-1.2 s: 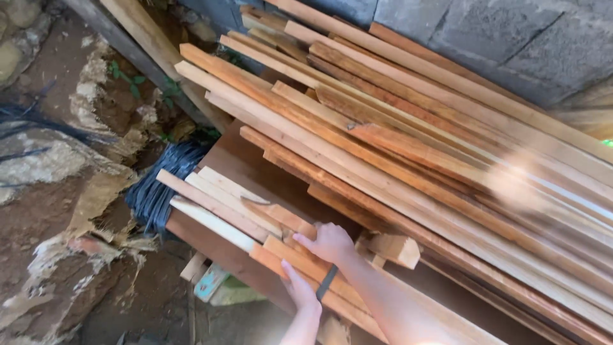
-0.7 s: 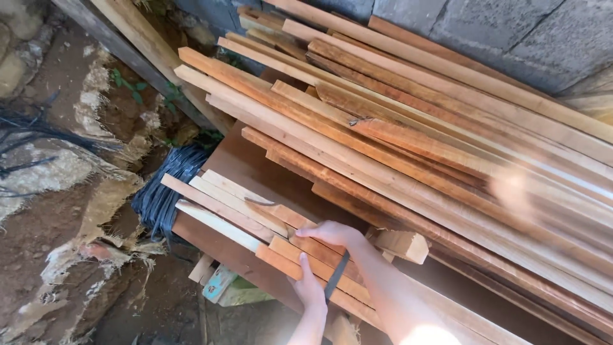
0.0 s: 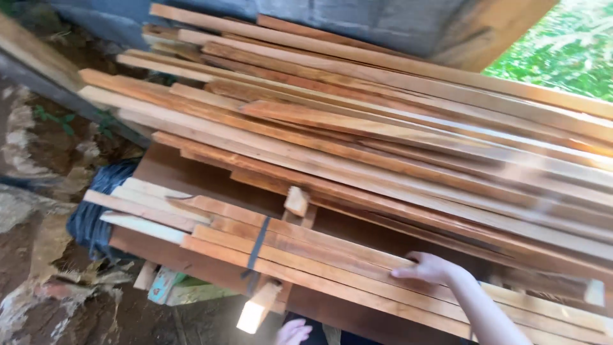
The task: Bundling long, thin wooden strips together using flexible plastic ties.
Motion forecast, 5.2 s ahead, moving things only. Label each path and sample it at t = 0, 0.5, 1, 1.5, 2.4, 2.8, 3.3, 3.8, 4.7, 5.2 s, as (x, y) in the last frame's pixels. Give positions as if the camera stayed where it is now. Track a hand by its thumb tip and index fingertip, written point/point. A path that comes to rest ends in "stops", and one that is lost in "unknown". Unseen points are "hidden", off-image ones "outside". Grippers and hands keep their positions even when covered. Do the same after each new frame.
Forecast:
tied bundle of wooden strips: (354, 272) (364, 282) (358, 305) (360, 301) (409, 315) (407, 311) (362, 301) (340, 303) (344, 279) (358, 285)
left hand: (305, 330)/(304, 321) (348, 316)/(346, 303) outside (384, 324)/(403, 300) (524, 344)/(486, 335) outside/(494, 332) (309, 296)/(322, 310) (300, 288)/(321, 281) (326, 284)/(327, 290) (321, 276)/(330, 282)
right hand: (393, 275)/(410, 257) (386, 305)/(413, 275) (394, 339)/(408, 300) (430, 344)/(443, 315) outside/(497, 326) outside/(476, 326) (363, 305)/(367, 283) (334, 302)/(339, 278) (367, 267)/(396, 275) (427, 321)/(415, 327)

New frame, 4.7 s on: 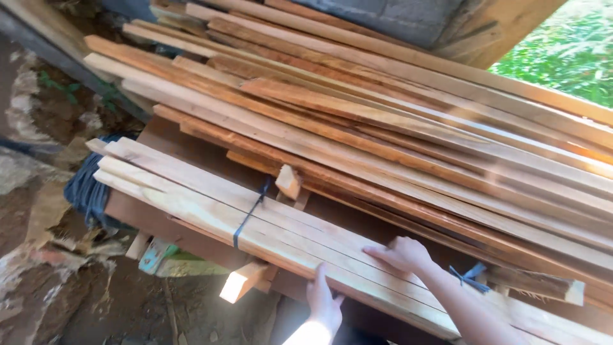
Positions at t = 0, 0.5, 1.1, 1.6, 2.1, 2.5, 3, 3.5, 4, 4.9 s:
tied bundle of wooden strips: (340, 261) (353, 268) (347, 261) (354, 247) (355, 248) (358, 250) (342, 256) (369, 264) outside outside
left hand: (322, 264)/(323, 270) (318, 256)/(326, 264) (302, 246)/(309, 244) (309, 229)/(312, 232) (299, 232)/(303, 240) (303, 240)/(304, 237) (295, 247)/(306, 254) (314, 259)/(323, 255) outside/(424, 340) outside
right hand: (364, 251)/(392, 262) (417, 308)/(405, 312) (460, 324)/(441, 310) (475, 314)/(441, 296) (514, 329)/(481, 331) (420, 266)/(437, 253) (405, 274)/(409, 257) (444, 283)/(453, 255) outside outside

